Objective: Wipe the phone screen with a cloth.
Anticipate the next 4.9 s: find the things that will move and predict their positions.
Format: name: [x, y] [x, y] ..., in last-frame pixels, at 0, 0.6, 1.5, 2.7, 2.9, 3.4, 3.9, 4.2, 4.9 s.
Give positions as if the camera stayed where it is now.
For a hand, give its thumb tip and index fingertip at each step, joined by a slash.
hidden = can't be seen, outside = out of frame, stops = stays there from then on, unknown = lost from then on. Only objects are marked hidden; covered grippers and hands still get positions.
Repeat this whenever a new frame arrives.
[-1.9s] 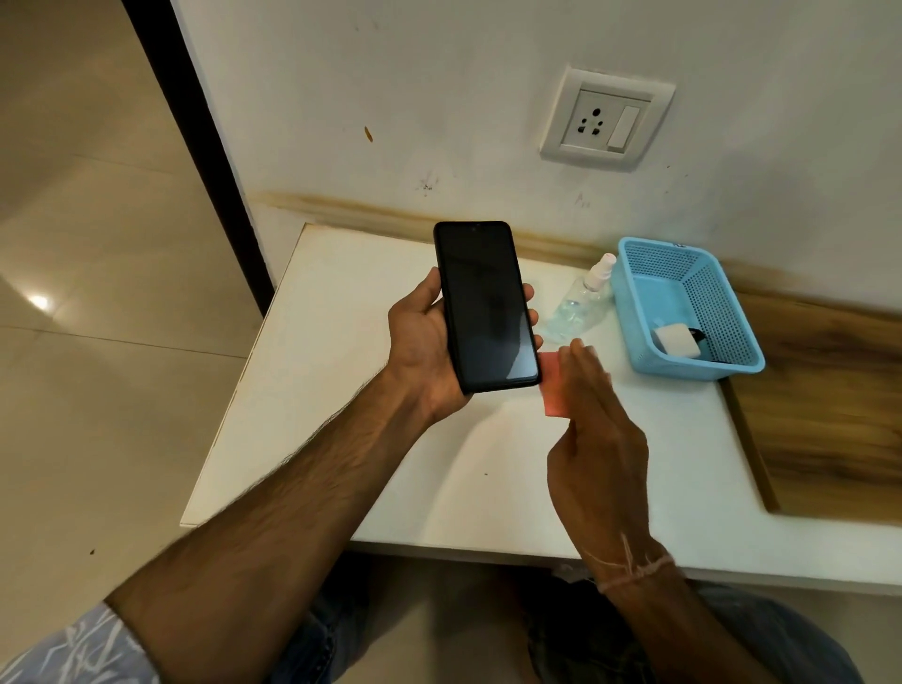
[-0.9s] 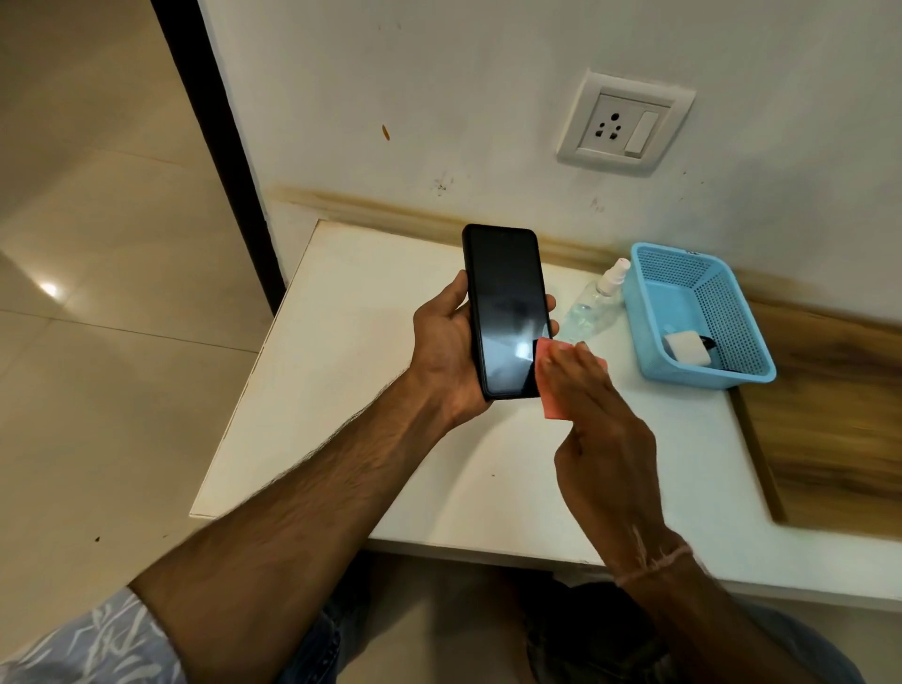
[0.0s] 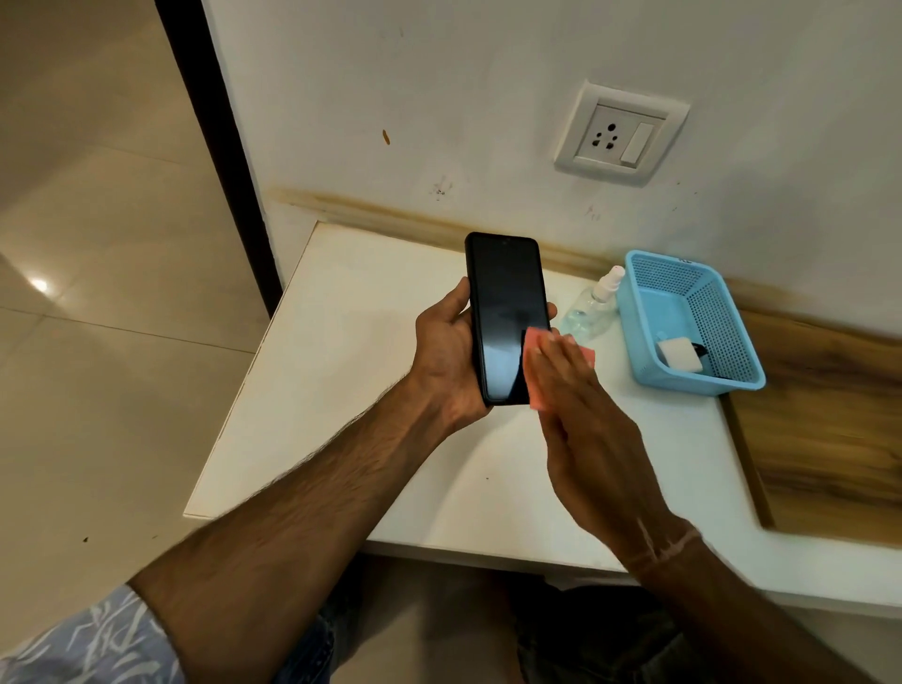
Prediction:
orange-pink cleaning cloth: [557, 369] [537, 325] [544, 256] [533, 417] [542, 303] [538, 427] [524, 305] [523, 393] [520, 381]
right hand: [552, 403]/[541, 346] [524, 359]/[518, 306] [523, 285]/[527, 233] [531, 455]/[508, 394] [530, 327]/[524, 273] [533, 479]/[516, 419] [515, 365]/[502, 303] [520, 451]/[498, 381] [515, 417]/[496, 352]

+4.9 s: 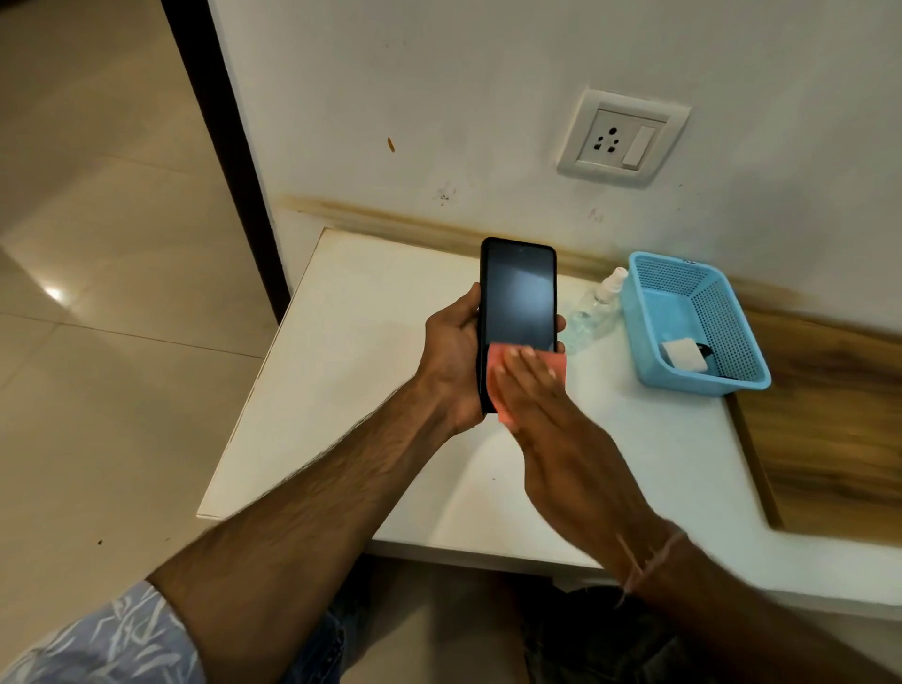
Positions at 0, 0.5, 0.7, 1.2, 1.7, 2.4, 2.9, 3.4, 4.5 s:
orange-pink cleaning cloth: [524, 382] [514, 401] [521, 364] [510, 400] [519, 277] [512, 269] [512, 283] [520, 422] [529, 411]
right hand: [521, 418]/[501, 353] [514, 459]/[491, 392] [518, 403]/[496, 350] [511, 454]/[489, 386] [503, 313]/[495, 261] [492, 315]/[486, 262] [495, 309]/[490, 258] [518, 450]/[502, 391] [493, 466]/[507, 387]

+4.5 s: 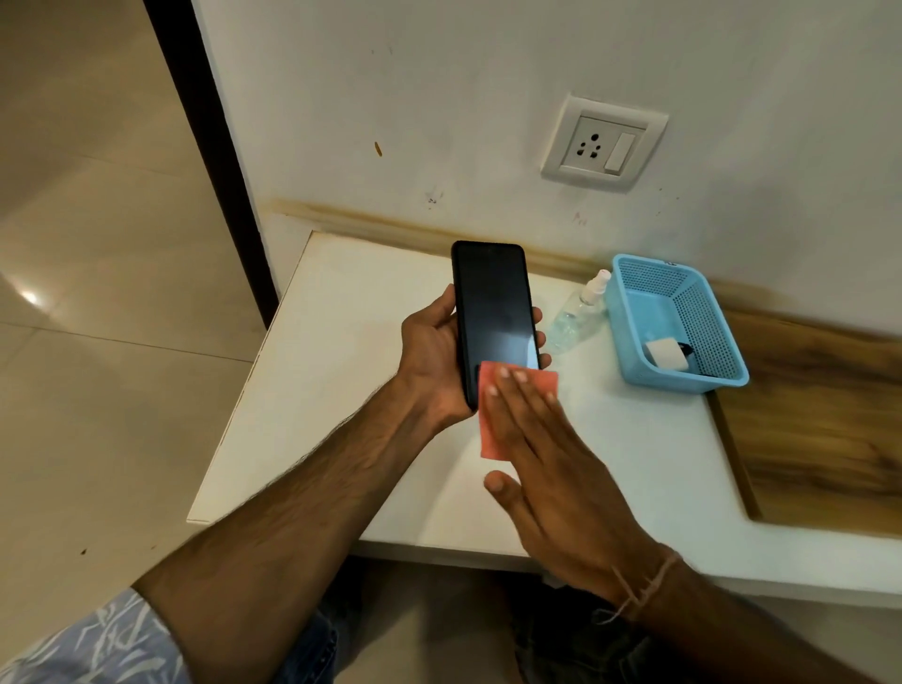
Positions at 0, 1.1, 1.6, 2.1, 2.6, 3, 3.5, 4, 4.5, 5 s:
orange-pink cleaning cloth: [517, 410] [519, 362] [541, 429] [571, 363] [550, 395] [535, 420] [553, 361] [559, 369] [537, 418] [526, 429]
right hand: [483, 465]/[495, 387] [506, 417]/[514, 367] [533, 455]/[533, 402] [591, 402]/[565, 338] [572, 437]/[539, 357] [541, 479]/[525, 400] [566, 402]/[544, 341] [582, 391]/[546, 332] [560, 439]/[530, 376] [526, 471]/[515, 399]

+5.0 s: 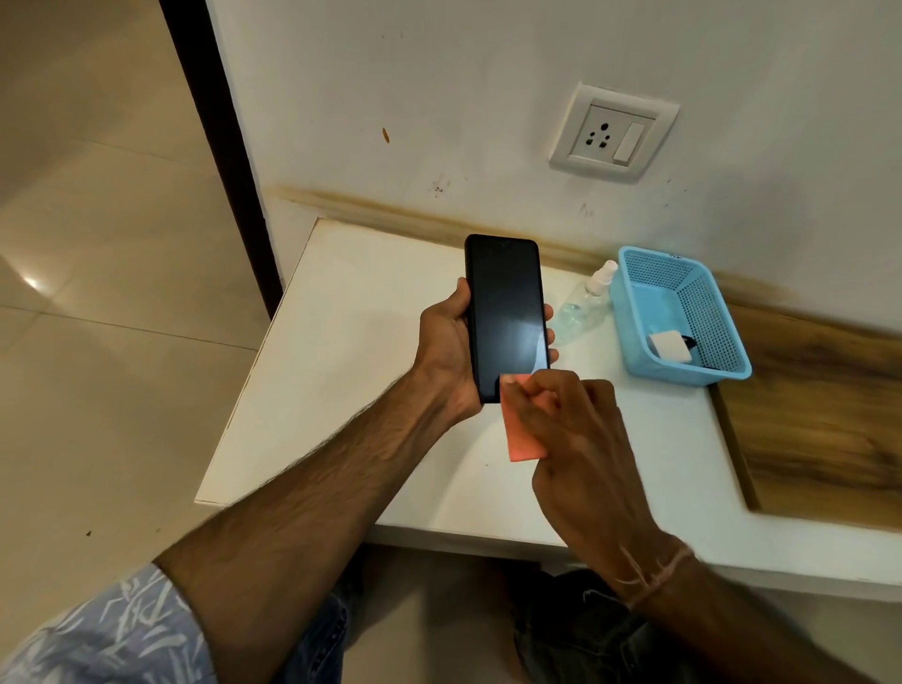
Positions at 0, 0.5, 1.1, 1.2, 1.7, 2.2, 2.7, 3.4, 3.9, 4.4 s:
orange-pink cleaning cloth: [531, 416] [547, 384] [548, 377] [542, 412] [547, 362] [538, 327] [535, 370] [547, 328] [550, 368] [538, 394]
right hand: [531, 458]/[521, 386] [564, 414]/[542, 361] [550, 407]/[538, 346] [534, 442]/[536, 370] [546, 411]/[538, 344] [537, 345]/[532, 289] [535, 389]/[530, 332] [533, 360]/[534, 305] [546, 396]/[535, 339] [533, 432]/[517, 374]

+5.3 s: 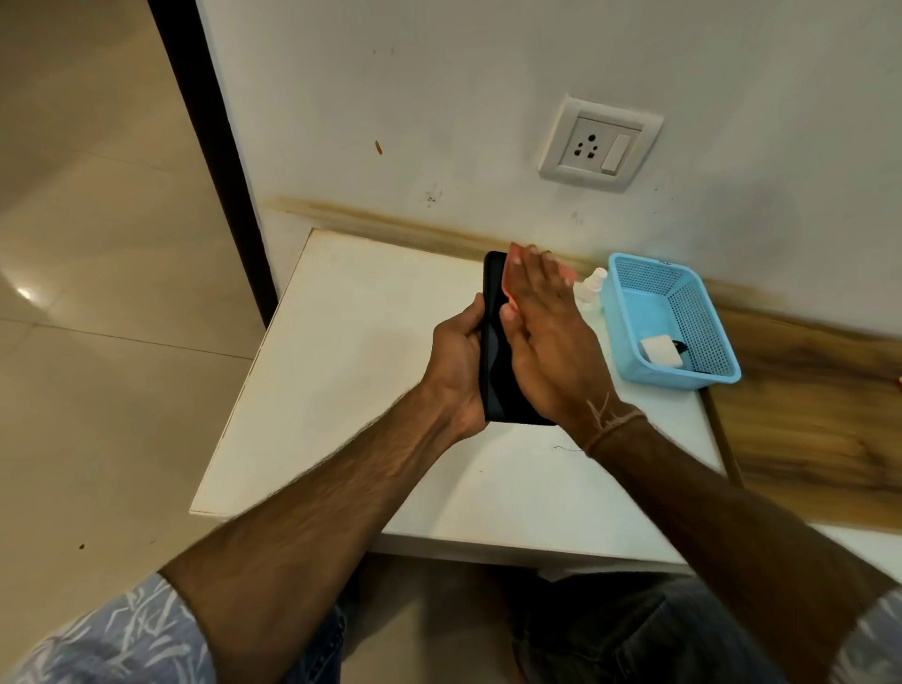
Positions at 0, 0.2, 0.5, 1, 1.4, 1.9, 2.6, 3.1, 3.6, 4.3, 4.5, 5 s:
orange-pink cleaning cloth: [537, 279] [503, 376] [533, 284] [535, 375] [508, 327] [513, 300] [556, 323] [571, 284] [559, 267] [506, 275] [546, 273] [547, 273]
left hand: [480, 300]/[534, 313] [472, 298]/[532, 318] [498, 301]/[548, 315] [484, 295]/[541, 314] [481, 302]/[537, 322] [485, 298]/[536, 314] [484, 302]/[535, 325] [485, 303]/[546, 331] [476, 289]/[539, 311] [476, 290]/[531, 308] [479, 297]/[542, 318] [477, 295]/[543, 314]
right hand: [510, 313]/[518, 261] [487, 420]/[483, 362] [511, 314]/[515, 258] [525, 390]/[523, 334] [490, 368]/[491, 311] [490, 332]/[490, 277] [545, 342]/[543, 290] [570, 302]/[563, 271] [546, 286]/[543, 256] [508, 311]/[485, 271] [561, 303]/[541, 257] [564, 302]/[540, 261]

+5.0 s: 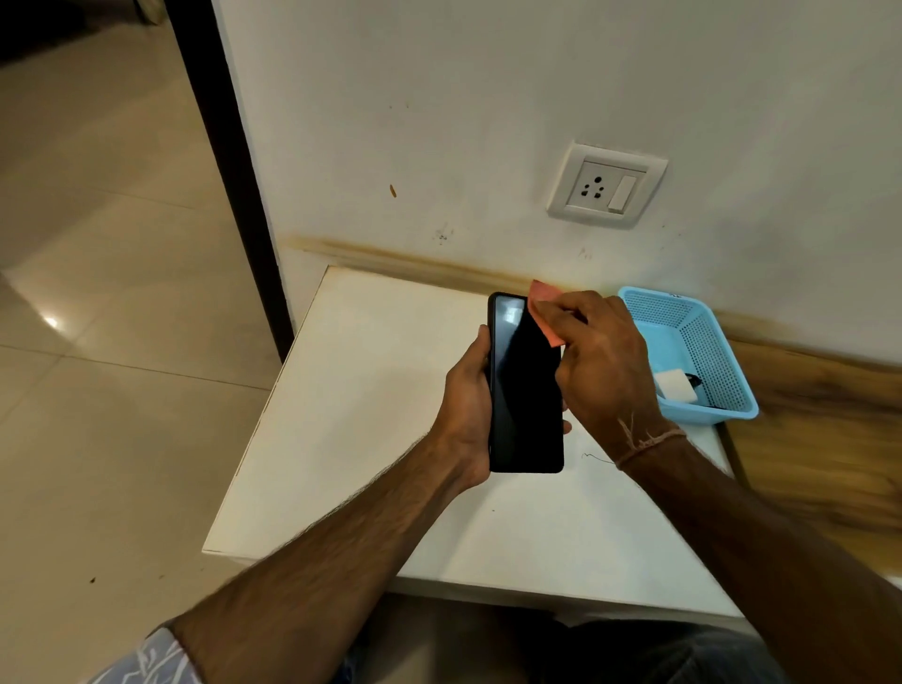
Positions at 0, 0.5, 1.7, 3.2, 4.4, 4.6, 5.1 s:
orange-pink cleaning cloth: [555, 312] [553, 313] [558, 346] [556, 323] [534, 327] [538, 327] [559, 320]
right hand: [574, 340]/[548, 300] [569, 335]/[545, 301] [573, 388]/[541, 319] [551, 350]/[532, 309] [550, 348]/[528, 292] [540, 357]/[516, 304] [568, 345]/[540, 296]

